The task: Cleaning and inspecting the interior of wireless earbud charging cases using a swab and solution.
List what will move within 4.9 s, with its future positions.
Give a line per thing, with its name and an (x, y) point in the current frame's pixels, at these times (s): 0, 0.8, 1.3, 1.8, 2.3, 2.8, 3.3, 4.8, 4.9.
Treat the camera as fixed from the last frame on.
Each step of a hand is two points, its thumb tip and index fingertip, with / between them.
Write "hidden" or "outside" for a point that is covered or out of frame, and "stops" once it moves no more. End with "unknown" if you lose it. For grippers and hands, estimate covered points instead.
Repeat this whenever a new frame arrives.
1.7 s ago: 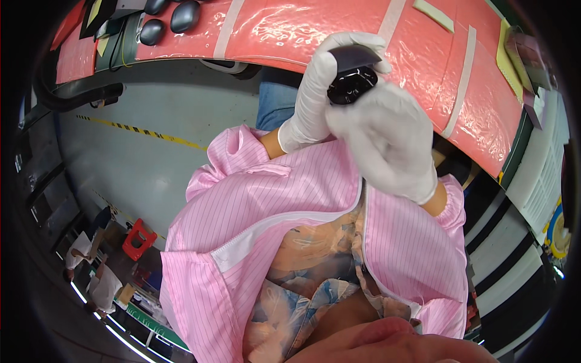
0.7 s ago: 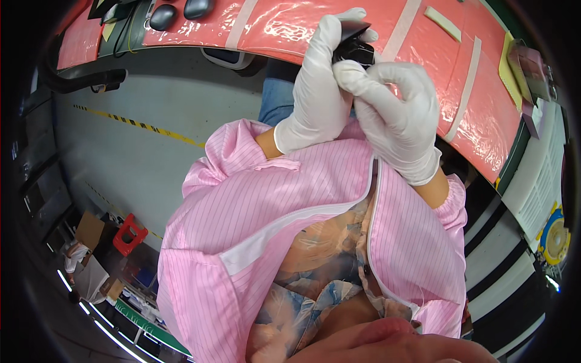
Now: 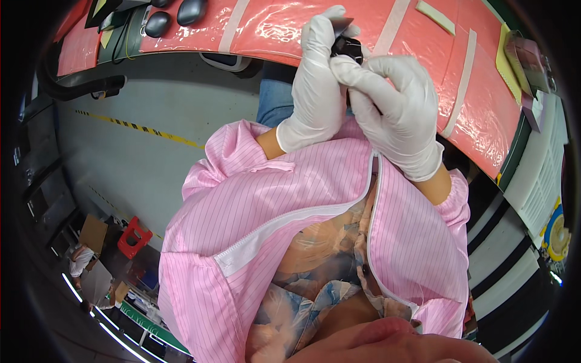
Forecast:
gray earbud charging case: (346, 44) (352, 53) (360, 60) (367, 66) (376, 67) (356, 53) (384, 78) stops
white wiping cloth: (341, 67) (374, 67) (376, 84) (374, 73) (377, 48) (442, 59) (462, 63) stops
left hand: (299, 25)/(345, 21) (321, 30)/(351, 16) (305, 23)/(362, 21) (311, 19)/(383, 38) (344, 21)/(393, 56) (327, 21)/(370, 42) (371, 56)/(407, 70) (366, 42)/(401, 67) (366, 42)/(403, 68)
right hand: (365, 81)/(347, 71) (382, 80)/(378, 67) (397, 95)/(378, 82) (401, 90)/(391, 71) (403, 66)/(385, 48) (447, 71)/(441, 55) (391, 107)/(395, 56) (392, 107)/(401, 59) (390, 105)/(402, 59)

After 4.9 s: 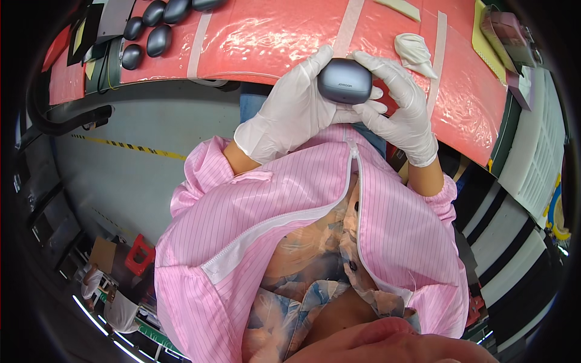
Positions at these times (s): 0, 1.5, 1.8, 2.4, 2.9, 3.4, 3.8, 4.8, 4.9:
gray earbud charging case: (345, 81) (474, 84) (492, 102) stops
gray earbud charging case: (208, 3) (208, 3) outside (362, 53) (363, 65) (284, 112) (136, 103) (223, 91) (226, 90)
white wiping cloth: (415, 54) (415, 54) (415, 54) (415, 54) (415, 54) (410, 39) (418, 50) (297, 53) (290, 57)
left hand: (321, 46)/(365, 65) (271, 6)/outside outside (356, 72)/(355, 46) (360, 87)/(355, 67) (268, 99)/(320, 97) (124, 107)/(133, 96) (184, 64)/(252, 58) (184, 62)/(255, 55)
right hand: (355, 106)/(358, 57) (470, 82)/(476, 72) (503, 104)/(516, 103) (389, 49)/(371, 28) (394, 71)/(389, 36) (408, 51)/(410, 33) (420, 59)/(410, 40) (310, 68)/(291, 43) (305, 73)/(282, 52)

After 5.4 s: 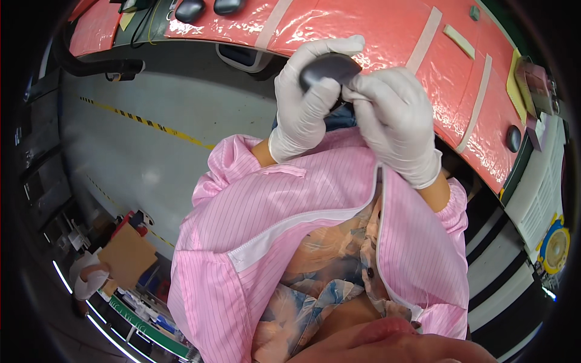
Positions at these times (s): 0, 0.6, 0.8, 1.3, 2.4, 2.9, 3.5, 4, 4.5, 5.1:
gray earbud charging case: (330, 73) (328, 75) (333, 60) (329, 59) (365, 94) (358, 68) (387, 88) (387, 87) (396, 90) (431, 99)
white wiping cloth: (352, 92) (365, 74) (329, 88) (344, 96) (369, 46) (441, 61) (445, 65) stops
left hand: (323, 76)/(346, 44) (294, 65)/(349, 41) (301, 65)/(351, 40) (333, 72)/(330, 21) (327, 36)/(376, 51) (324, 31)/(373, 56) (376, 65)/(410, 76) (367, 49)/(407, 74) (394, 80)/(409, 66) (425, 121)/(416, 60)
right hand: (369, 88)/(361, 75) (367, 86)/(365, 71) (341, 95)/(336, 88) (342, 100)/(342, 95) (395, 77)/(376, 57) (443, 82)/(442, 64) (395, 116)/(399, 66) (392, 116)/(403, 63) (420, 110)/(438, 67) (432, 110)/(445, 86)

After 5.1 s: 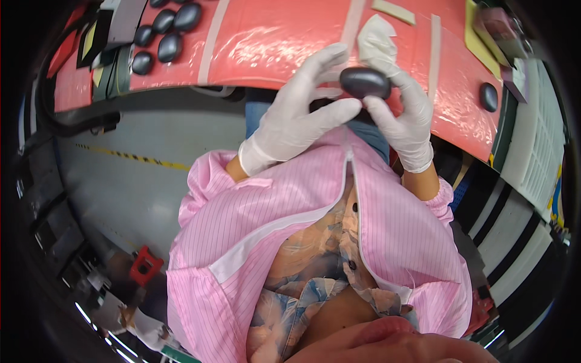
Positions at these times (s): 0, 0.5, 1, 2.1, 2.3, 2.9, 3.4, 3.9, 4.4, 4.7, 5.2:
gray earbud charging case: (365, 83) (461, 83) (458, 84) (335, 44) (333, 51) (337, 52) (364, 56) (374, 69) (370, 75) (367, 76) (363, 73)
white wiping cloth: (378, 42) (378, 42) (378, 42) (376, 41) (369, 55) (353, 71) (409, 54) stops
left hand: (354, 110)/(337, 50) (359, 99)/(362, 63) (449, 105)/(461, 59) (349, 65)/(330, 19) (342, 69)/(322, 29) (347, 71)/(329, 29) (373, 83)/(354, 24) (374, 99)/(370, 37) (388, 106)/(367, 32) (383, 110)/(360, 26) (371, 95)/(366, 34)
right hand: (371, 94)/(374, 65) (469, 99)/(490, 95) (487, 105)/(495, 99) (395, 61)/(392, 41) (375, 59)/(364, 48) (367, 74)/(352, 62) (388, 70)/(378, 45) (403, 75)/(387, 53) (382, 95)/(405, 45) (378, 95)/(410, 42) (383, 89)/(379, 55)

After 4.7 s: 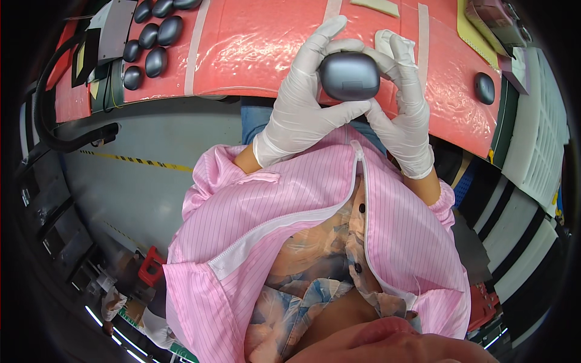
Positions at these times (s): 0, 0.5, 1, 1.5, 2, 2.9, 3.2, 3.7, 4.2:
gray earbud charging case: (484, 88) (484, 88) (484, 88) (484, 88) (475, 85) (497, 101) (498, 99) stops
gray earbud charging case: (350, 76) (346, 72) (340, 68) (313, 49) (313, 44) outside outside outside outside
left hand: (368, 112)/(338, 23) (358, 94)/(343, 32) (350, 95)/(333, 33) (311, 55)/(323, 33) (311, 49)/(323, 37) (319, 0)/outside outside outside (254, 0)/outside
right hand: (365, 94)/(393, 36) (368, 89)/(363, 52) (367, 76)/(361, 47) (469, 85)/(492, 82) (461, 89)/(490, 83) (492, 100)/(515, 105) (491, 101)/(513, 102) (452, 33)/(472, 16) (417, 1)/outside

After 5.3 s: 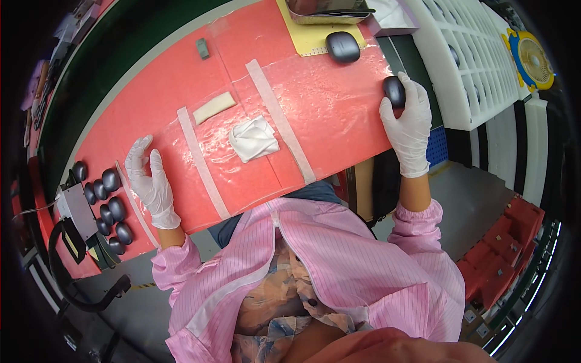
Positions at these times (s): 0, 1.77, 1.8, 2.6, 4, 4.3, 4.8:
gray earbud charging case: hidden (195, 8) (201, 7) outside (237, 201) (230, 238) (141, 267)
left hand: (155, 153)/(149, 139) outside outside outside (250, 218)/(238, 201) (212, 236)/(237, 205) (132, 272)/(135, 266)
right hand: (386, 97)/(402, 71) (399, 96)/(419, 69) (397, 99)/(416, 72) (401, 115)/(442, 98) (246, 197)/(225, 170) (229, 198)/(223, 185) (262, 153)/(246, 148)

